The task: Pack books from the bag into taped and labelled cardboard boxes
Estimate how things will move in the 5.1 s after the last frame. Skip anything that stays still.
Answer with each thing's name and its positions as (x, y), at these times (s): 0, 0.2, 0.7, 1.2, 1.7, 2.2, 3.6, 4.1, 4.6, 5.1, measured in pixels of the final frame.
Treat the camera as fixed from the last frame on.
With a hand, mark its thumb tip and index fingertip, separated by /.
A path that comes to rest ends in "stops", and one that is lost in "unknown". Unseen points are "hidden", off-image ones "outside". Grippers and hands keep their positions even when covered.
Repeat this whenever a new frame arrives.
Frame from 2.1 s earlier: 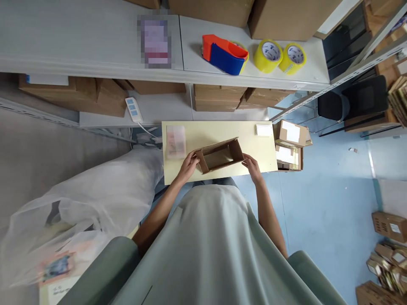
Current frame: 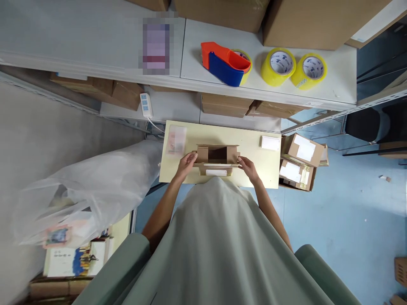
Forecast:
orange and blue tape dispenser: (226, 64) (226, 64) (226, 64) (226, 64) (226, 64) (226, 64) (226, 64) (220, 62) (206, 101) (199, 153)
left hand: (197, 153)/(197, 152) (199, 157)/(196, 149) (200, 162)/(193, 145) (199, 162)/(202, 156) (201, 160)/(202, 160) (203, 158)/(204, 157) (206, 127)/(209, 126) (211, 94)/(215, 90) (169, 132)/(172, 124) (156, 153)/(161, 142)
right hand: (238, 158)/(235, 158) (237, 161)/(236, 156) (232, 164)/(237, 153) (235, 162)/(233, 159) (237, 161)/(236, 161) (236, 162)/(238, 163) (249, 130)/(249, 131) (220, 73)/(227, 60) (202, 113)/(215, 104) (193, 165)/(207, 157)

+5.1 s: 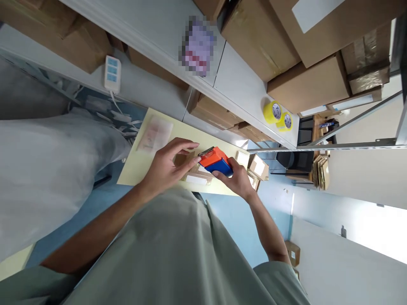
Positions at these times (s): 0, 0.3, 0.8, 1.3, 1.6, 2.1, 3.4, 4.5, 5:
orange and blue tape dispenser: (216, 161) (216, 168) (212, 169) (206, 180) (205, 183) (220, 179) (202, 163) (209, 168) (217, 171)
left hand: (199, 157)/(200, 147) (198, 167)/(199, 158) (187, 167)/(191, 162) (189, 170)/(190, 168) (192, 172)/(188, 175) (187, 162)/(184, 164) (194, 162)/(189, 165) (200, 171)/(204, 161) (199, 174)/(202, 163)
right hand: (212, 172)/(221, 166) (208, 180)/(221, 168) (203, 183)/(216, 168) (201, 192)/(211, 179) (200, 192)/(212, 186) (215, 181)/(231, 184) (196, 162)/(214, 165) (205, 166)/(220, 171) (213, 170)/(224, 174)

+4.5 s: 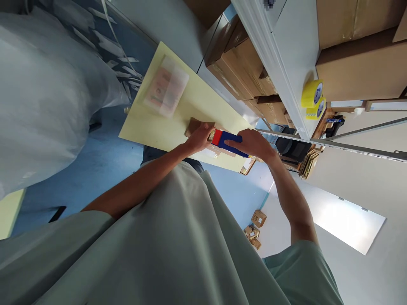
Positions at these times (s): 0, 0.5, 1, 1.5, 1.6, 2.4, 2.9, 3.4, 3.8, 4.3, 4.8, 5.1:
orange and blue tape dispenser: (229, 142) (231, 146) (228, 146) (251, 156) (257, 160) (241, 153) (238, 155) (253, 151) (293, 109) (300, 70) (301, 75) (301, 75)
left hand: (211, 141)/(217, 132) (209, 145)/(214, 134) (211, 136)/(211, 132) (212, 135)/(206, 131) (213, 136)/(206, 131) (211, 135)/(206, 130) (216, 137)/(209, 132) (222, 136)/(222, 132) (288, 124)/(285, 123) (286, 118)/(282, 118) (212, 138)/(207, 132) (215, 139)/(206, 134)
right hand: (226, 139)/(240, 149) (228, 144)/(236, 150) (227, 145)/(229, 145) (247, 156)/(249, 158) (253, 159)/(255, 162) (239, 156)/(237, 157) (235, 157)/(234, 157) (251, 155)/(251, 156) (284, 119)/(286, 113) (294, 82)/(301, 70) (230, 148)/(232, 147) (227, 145)/(230, 146)

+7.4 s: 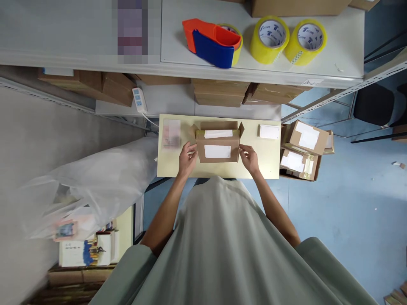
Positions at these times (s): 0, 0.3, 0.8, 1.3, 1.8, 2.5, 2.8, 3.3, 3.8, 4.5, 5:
small cardboard box with white labels: (218, 142) (218, 147) (218, 150) (219, 151) (217, 154) (215, 148) stops
pink book in translucent wrap: (171, 134) (171, 134) (171, 134) (171, 134) (171, 134) (171, 134) (171, 134) (171, 132) (159, 138) (182, 150) (228, 143)
left hand: (196, 151)/(192, 141) (197, 162)/(192, 153) (198, 159)/(195, 150) (207, 162)/(208, 162) (205, 165)/(207, 165) (203, 158)/(205, 154) (172, 146)/(170, 141) (171, 144)/(166, 141) (164, 150)/(163, 146) (185, 153)/(183, 144) (212, 151)/(222, 139)
right hand: (240, 149)/(237, 147) (239, 161)/(236, 162) (251, 154)/(247, 153) (235, 146)/(230, 144) (234, 145)/(230, 147) (231, 138)/(228, 138) (189, 139)/(188, 137) (172, 144)/(177, 142) (167, 146)/(167, 145) (206, 156)/(203, 155) (232, 150)/(227, 149)

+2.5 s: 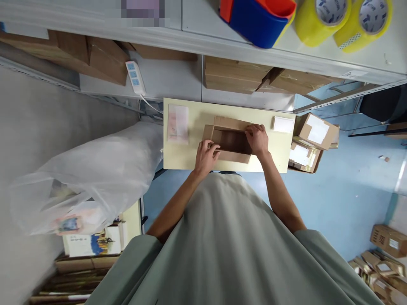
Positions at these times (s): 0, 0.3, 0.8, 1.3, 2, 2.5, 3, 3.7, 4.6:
pink book in translucent wrap: (178, 124) (178, 124) (178, 120) (167, 127) (217, 150) (268, 144) (255, 145) (244, 147) (266, 150)
left hand: (217, 151)/(219, 148) (181, 136)/(179, 131) (177, 133)/(172, 130) (171, 139)/(169, 135) (208, 149)/(206, 139) (236, 147)/(249, 135) (226, 140)/(230, 134) (221, 141)/(222, 141) (207, 137)/(204, 138)
right hand: (247, 131)/(243, 130) (206, 131)/(203, 128) (179, 133)/(184, 132) (176, 136)/(175, 135) (229, 153)/(227, 151) (255, 147)/(249, 145) (252, 142)/(246, 138) (245, 141)/(237, 138) (259, 149)/(264, 149)

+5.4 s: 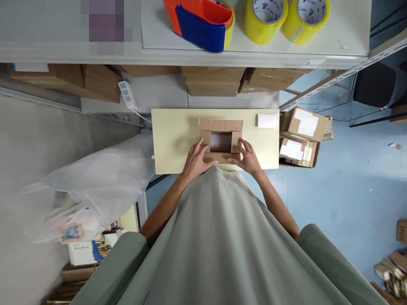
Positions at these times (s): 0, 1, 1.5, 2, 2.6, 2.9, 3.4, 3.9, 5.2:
orange and blue tape dispenser: (200, 24) (200, 24) (200, 24) (200, 24) (200, 24) (200, 24) (200, 24) (200, 24) (191, 130)
left hand: (216, 161)/(210, 146) (207, 145)/(195, 117) (206, 147)/(200, 128) (206, 144)/(204, 137) (203, 145)/(204, 142) (203, 143)/(204, 140) (203, 143)/(205, 141) (197, 126)/(202, 124) (132, 134)/(139, 125)
right hand: (229, 158)/(233, 148) (236, 139)/(247, 121) (239, 141)/(245, 128) (240, 143)/(239, 143) (238, 145)/(240, 143) (238, 143)/(239, 141) (238, 142)/(239, 142) (234, 123)/(234, 121) (188, 144)/(203, 127)

